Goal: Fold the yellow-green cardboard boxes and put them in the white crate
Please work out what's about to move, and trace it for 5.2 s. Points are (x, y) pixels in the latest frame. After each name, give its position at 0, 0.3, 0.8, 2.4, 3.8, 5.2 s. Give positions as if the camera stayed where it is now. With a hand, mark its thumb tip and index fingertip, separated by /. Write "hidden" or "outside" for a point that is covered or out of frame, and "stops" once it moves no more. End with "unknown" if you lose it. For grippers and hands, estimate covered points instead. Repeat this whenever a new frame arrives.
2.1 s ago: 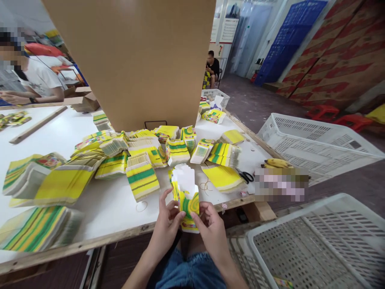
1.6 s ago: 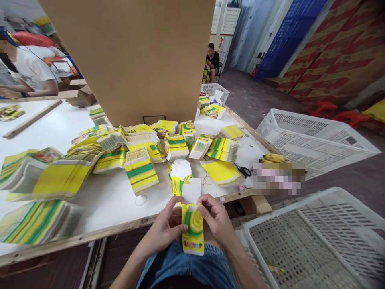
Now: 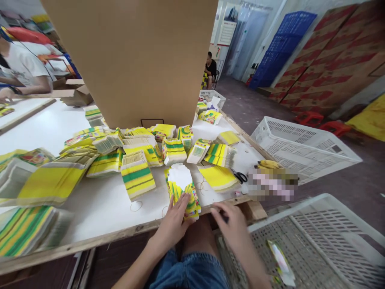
yellow-green cardboard box: (183, 193) (185, 195) (186, 196) (190, 222) (199, 232) (291, 271)
yellow-green cardboard box: hidden hidden hidden (185, 188) (185, 188) (187, 206)
left hand: (191, 217)/(193, 194) (187, 215)/(187, 194) (178, 208)/(180, 194) (184, 211)/(188, 204) (192, 227)/(194, 206) (176, 204)/(181, 194)
right hand: (217, 208)/(216, 206) (194, 201)/(195, 202) (195, 197)/(196, 198) unknown

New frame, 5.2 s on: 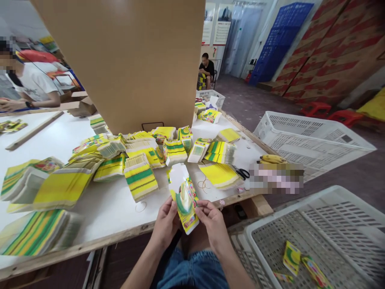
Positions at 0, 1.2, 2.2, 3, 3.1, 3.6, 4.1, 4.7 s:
yellow-green cardboard box: (184, 201) (191, 224) (198, 225) (284, 262) stops
yellow-green cardboard box: hidden (179, 183) (179, 183) (183, 192) (183, 194) (179, 206) (184, 209) (186, 219)
left hand: (176, 201)/(182, 192) (188, 225)/(183, 198) (198, 223)/(196, 203) (186, 211)/(185, 195) (180, 204)/(177, 190) (178, 201)/(183, 195) (183, 212)/(178, 191) (188, 218)/(187, 196)
right hand: (195, 207)/(196, 203) (198, 208)/(197, 210) (202, 208)/(197, 202) (197, 197)/(199, 198) (198, 199)/(200, 197) (189, 209)/(189, 207) (193, 210)/(194, 193) (200, 199)/(198, 192)

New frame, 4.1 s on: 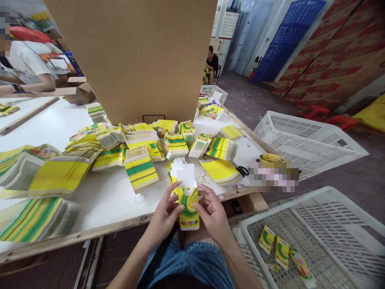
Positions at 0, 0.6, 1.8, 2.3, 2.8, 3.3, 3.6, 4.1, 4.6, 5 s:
yellow-green cardboard box: (189, 202) (190, 211) (273, 275) stops
yellow-green cardboard box: hidden (180, 177) (185, 185) (181, 195) (182, 194) (187, 202) (188, 214) (192, 217) (201, 226) (195, 218)
left hand: (185, 205)/(180, 185) (190, 211)/(188, 190) (187, 206)/(192, 193) (176, 198)/(187, 191) (183, 197)/(186, 194) (184, 206)/(179, 186) (185, 216)/(182, 199) (188, 218)/(183, 189) (192, 225)/(192, 193) (192, 212)/(189, 193)
right hand: (194, 203)/(196, 187) (203, 193)/(200, 186) (194, 189)/(197, 190) (192, 202)/(194, 199) (189, 204)/(191, 208) (195, 201)/(195, 187) (197, 201)/(194, 197) (197, 203)/(193, 200) (202, 202)/(201, 207) (205, 200)/(195, 198)

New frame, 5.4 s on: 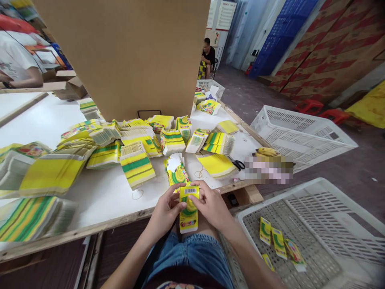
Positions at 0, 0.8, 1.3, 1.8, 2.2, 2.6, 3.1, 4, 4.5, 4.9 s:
yellow-green cardboard box: (189, 208) (252, 234) stops
yellow-green cardboard box: (176, 171) (177, 174) (180, 174) (177, 184) (175, 187) (175, 190) (180, 192) (188, 209) (194, 209) (298, 267)
left hand: (188, 203)/(187, 185) (189, 200)/(189, 183) (179, 193)/(177, 180) (170, 188)/(182, 186) (171, 189)/(179, 188) (176, 187)/(179, 186) (180, 195)/(171, 177) (187, 205)/(187, 187) (195, 206)/(193, 187) (186, 198)/(187, 183)
right hand: (192, 197)/(189, 187) (206, 190)/(206, 187) (193, 183)/(194, 185) (188, 196)/(191, 196) (187, 196)/(188, 194) (182, 198)/(181, 198) (189, 195)/(190, 182) (193, 197)/(190, 186) (198, 193)/(194, 187) (228, 191)/(229, 184)

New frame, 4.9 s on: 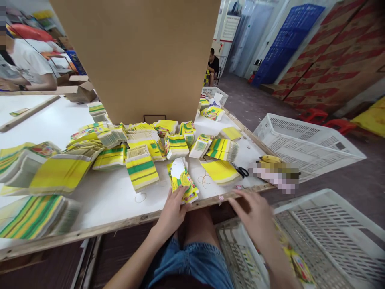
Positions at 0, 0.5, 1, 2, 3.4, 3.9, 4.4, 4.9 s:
yellow-green cardboard box: (183, 180) (183, 185) (181, 194) (184, 202) (190, 213) (216, 216) outside outside
yellow-green cardboard box: hidden hidden hidden hidden (181, 177) (181, 177) (184, 183) (184, 197)
left hand: (190, 203)/(191, 188) (186, 208)/(190, 193) (175, 194)/(182, 193) (181, 200)/(175, 183) (188, 206)/(188, 190) (208, 211)/(206, 192) (189, 206)/(189, 189) (181, 195)/(188, 188)
right hand: (232, 197)/(233, 191) (194, 190)/(197, 191) (191, 200)/(192, 200) (191, 199)/(191, 184) (192, 206)/(193, 192) (228, 208)/(225, 198) (196, 191)/(196, 189) (191, 199)/(192, 197)

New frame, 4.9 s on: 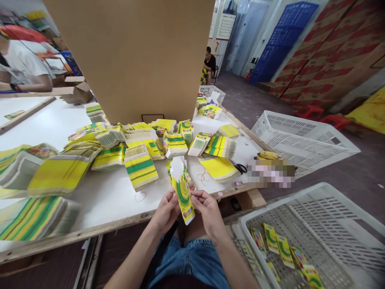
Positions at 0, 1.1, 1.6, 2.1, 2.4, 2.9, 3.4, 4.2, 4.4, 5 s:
yellow-green cardboard box: (183, 193) hidden hidden hidden (175, 220) (179, 212) (185, 202) (187, 207) (189, 215) (188, 213)
left hand: (180, 192)/(187, 185) (174, 229)/(185, 220) (156, 211)/(169, 200) (154, 208)/(165, 197) (167, 213)/(183, 207) (177, 202)/(186, 200) (184, 203)/(186, 196) (185, 210)/(181, 192) (189, 216)/(187, 205) (188, 209)/(186, 193)

